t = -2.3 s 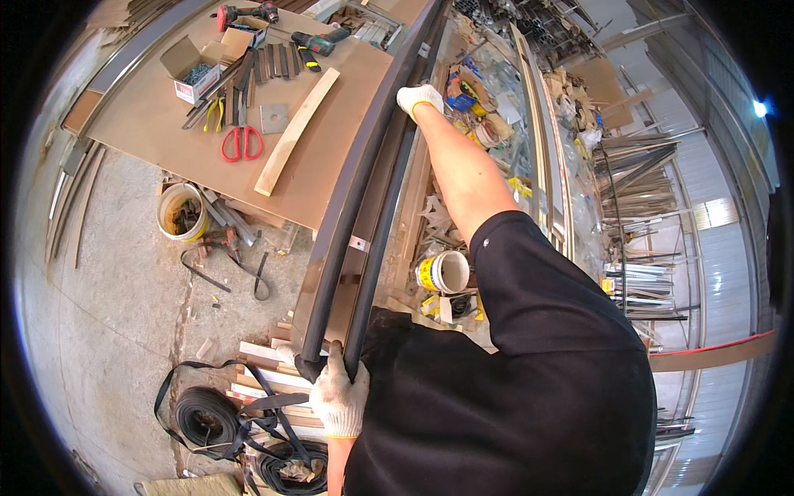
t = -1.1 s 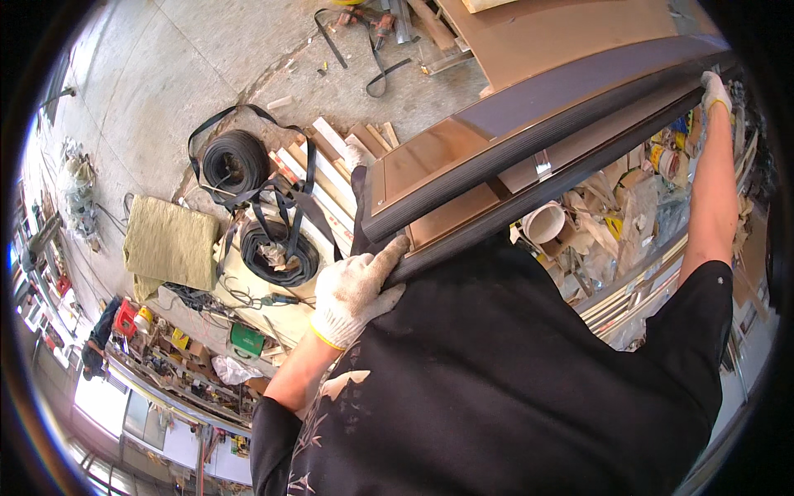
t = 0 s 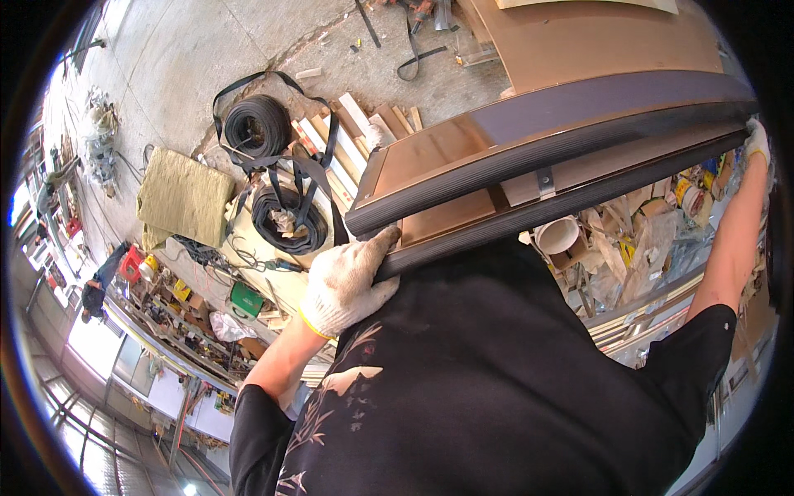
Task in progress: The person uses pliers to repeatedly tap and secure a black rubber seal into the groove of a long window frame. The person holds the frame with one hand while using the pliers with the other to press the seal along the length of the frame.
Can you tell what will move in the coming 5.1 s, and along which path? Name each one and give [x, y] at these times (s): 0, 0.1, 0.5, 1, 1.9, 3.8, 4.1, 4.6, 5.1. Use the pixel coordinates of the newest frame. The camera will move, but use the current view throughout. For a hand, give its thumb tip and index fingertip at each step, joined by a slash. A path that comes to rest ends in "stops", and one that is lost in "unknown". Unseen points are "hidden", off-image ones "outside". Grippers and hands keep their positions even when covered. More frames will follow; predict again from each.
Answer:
long black rubber seal strip: [558, 206] [557, 206] [559, 206] [563, 206] [664, 140] [534, 170] [516, 179] [512, 191] [570, 177]
left hand: [388, 278]/[394, 230] [388, 279]/[392, 231] [391, 279]/[393, 234] [384, 272]/[388, 227] [374, 255]/[372, 219] [421, 223]/[422, 193] [407, 232]/[403, 205] [379, 249]/[384, 218] [408, 254]/[429, 216]

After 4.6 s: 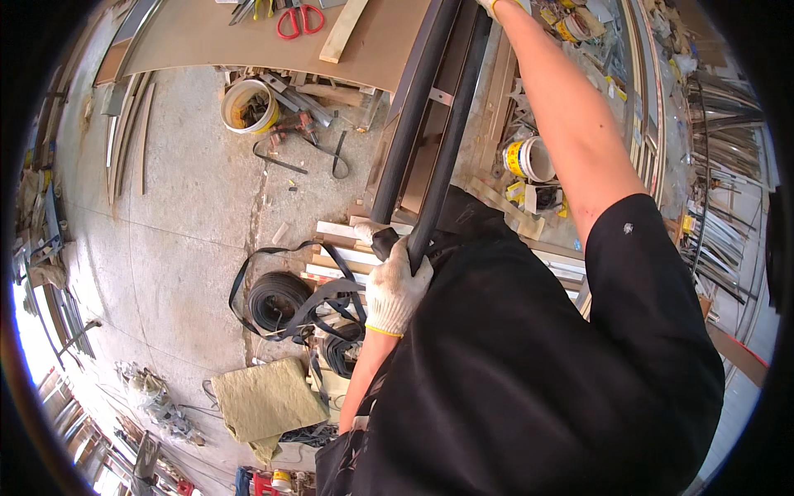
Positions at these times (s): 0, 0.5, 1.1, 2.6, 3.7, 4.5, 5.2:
pliers with yellow and black handles: outside outside [499, 30] outside outside outside outside
long black rubber seal strip: [453, 136] [465, 90] outside outside outside outside outside
left hand: [425, 256]/[408, 235] [443, 235]/[422, 190] [451, 55]/[443, 7] outside outside outside outside
right hand: outside outside [513, 49]/[501, 49] outside unknown

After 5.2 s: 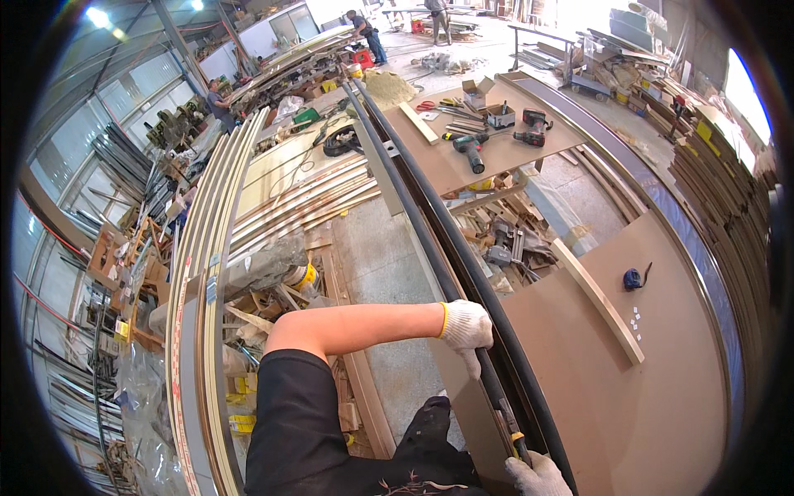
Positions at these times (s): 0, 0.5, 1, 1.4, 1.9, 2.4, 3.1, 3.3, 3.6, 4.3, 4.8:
pliers with yellow and black handles: [516, 436] [526, 441] [512, 337] [405, 218] [345, 169] [332, 120] [362, 85] [367, 91] [368, 95] [338, 120] [358, 128]
long black rubber seal strip: [424, 242] [427, 246] [497, 249] [497, 249] [497, 249] [497, 249] [348, 94] [348, 99] [349, 102] [352, 106] [353, 109]
left hand: [469, 380]/[470, 345] [479, 386]/[479, 351] [501, 339]/[511, 332] [399, 220]/[414, 228] [339, 166]/[350, 169] [328, 119]/[336, 121] [343, 97]/[351, 91] [341, 104]/[349, 101] [343, 104]/[344, 106] [344, 101]/[352, 102] [343, 105]/[357, 106]
right hand: [510, 460]/[511, 471] [522, 469]/[520, 469] [485, 377]/[485, 363] [385, 242]/[386, 240] [340, 181]/[338, 182] [321, 127]/[323, 130] [355, 92]/[362, 88] [365, 96]/[372, 97] [368, 100]/[374, 102] [342, 118]/[345, 125] [355, 127]/[352, 140]

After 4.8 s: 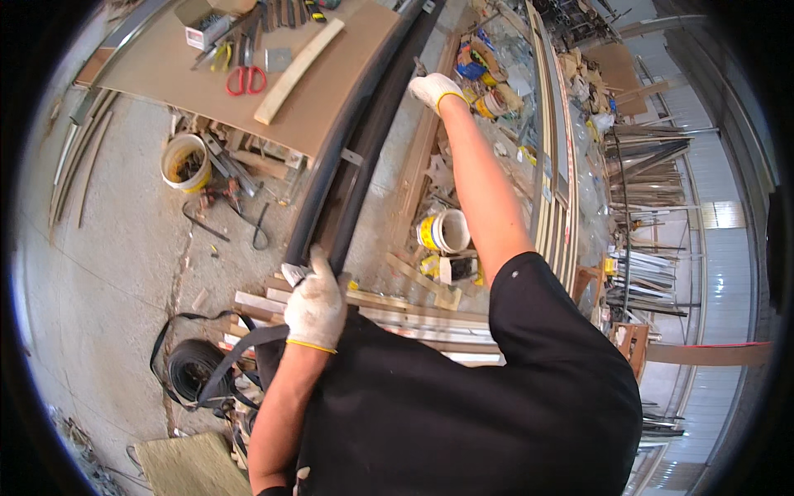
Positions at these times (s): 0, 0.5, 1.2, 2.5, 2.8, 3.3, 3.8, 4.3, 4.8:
pliers with yellow and black handles: [422, 71] [422, 50] hidden [428, 48] hidden hidden hidden hidden [433, 57]
long black rubber seal strip: [361, 182] [375, 181] [376, 169] [371, 174] [375, 174] [375, 189] [375, 195] [359, 167] [386, 74]
left hand: [344, 278]/[313, 249] [351, 285]/[321, 264] [346, 286]/[318, 264] [350, 291]/[319, 274] [351, 291]/[324, 279] [351, 293]/[323, 276] [359, 291]/[325, 269] [348, 272]/[316, 255] [360, 148]/[353, 109]
right hand: [417, 88]/[424, 91] [415, 64]/[421, 66] [407, 55]/[416, 60] [409, 52]/[424, 51] [412, 49]/[425, 47] [412, 38]/[421, 44] [418, 39]/[426, 43] [412, 44]/[414, 51] [432, 66]/[430, 67]

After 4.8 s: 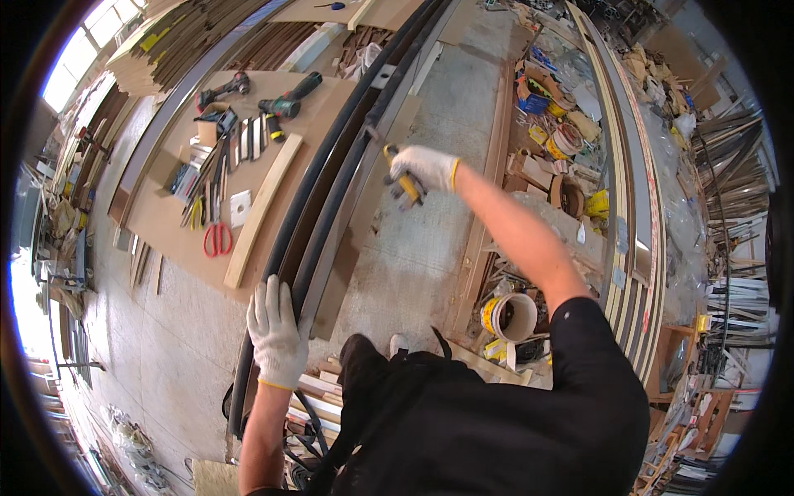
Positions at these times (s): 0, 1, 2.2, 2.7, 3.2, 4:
pliers with yellow and black handles: [392, 159] [524, 129] outside outside outside outside
long black rubber seal strip: [330, 211] [330, 211] [455, 54] [443, 29] [447, 25] [427, 29]
left hand: [304, 319]/[281, 285] [417, 70]/[403, 49] [462, 13]/[441, 11] [462, 9]/[449, 3] [463, 5]/[450, 1] [446, 1]/outside
right hand: [392, 174]/[394, 174] [523, 132]/[520, 133] outside outside outside outside

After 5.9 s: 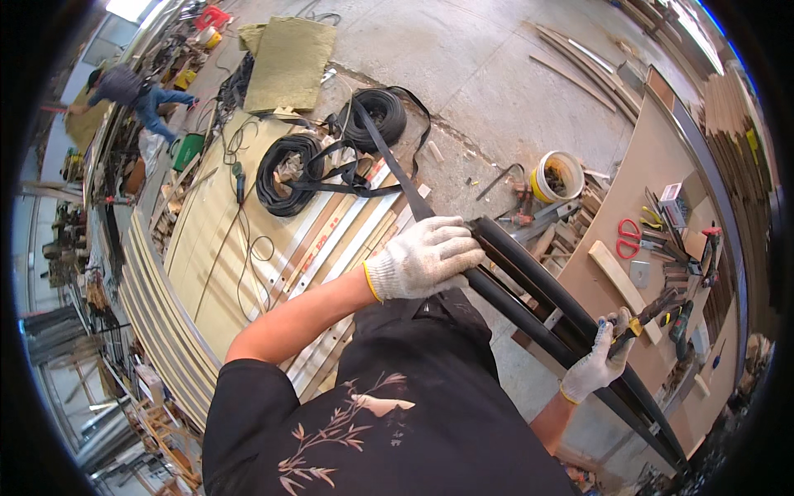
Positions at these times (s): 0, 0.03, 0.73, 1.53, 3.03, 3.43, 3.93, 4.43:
pliers with yellow and black handles: [636, 325] [634, 325] [627, 351] [573, 427] hidden hidden hidden hidden
long black rubber seal strip: [515, 310] [512, 307] [502, 309] [517, 323] [541, 352] [540, 353] [553, 359] [562, 365]
left hand: [462, 282]/[481, 255] [461, 283]/[480, 254] [437, 282]/[444, 266] [433, 285]/[460, 260] [419, 280]/[452, 253] [410, 266]/[444, 248] [403, 256]/[438, 239] [401, 259]/[435, 236]
right hand: [609, 327]/[625, 314] [608, 326]/[625, 314] [605, 351]/[619, 354] [558, 421]/[556, 425] [627, 417]/[626, 441] [631, 414]/[623, 426] [637, 414]/[629, 426] [639, 412]/[633, 423]

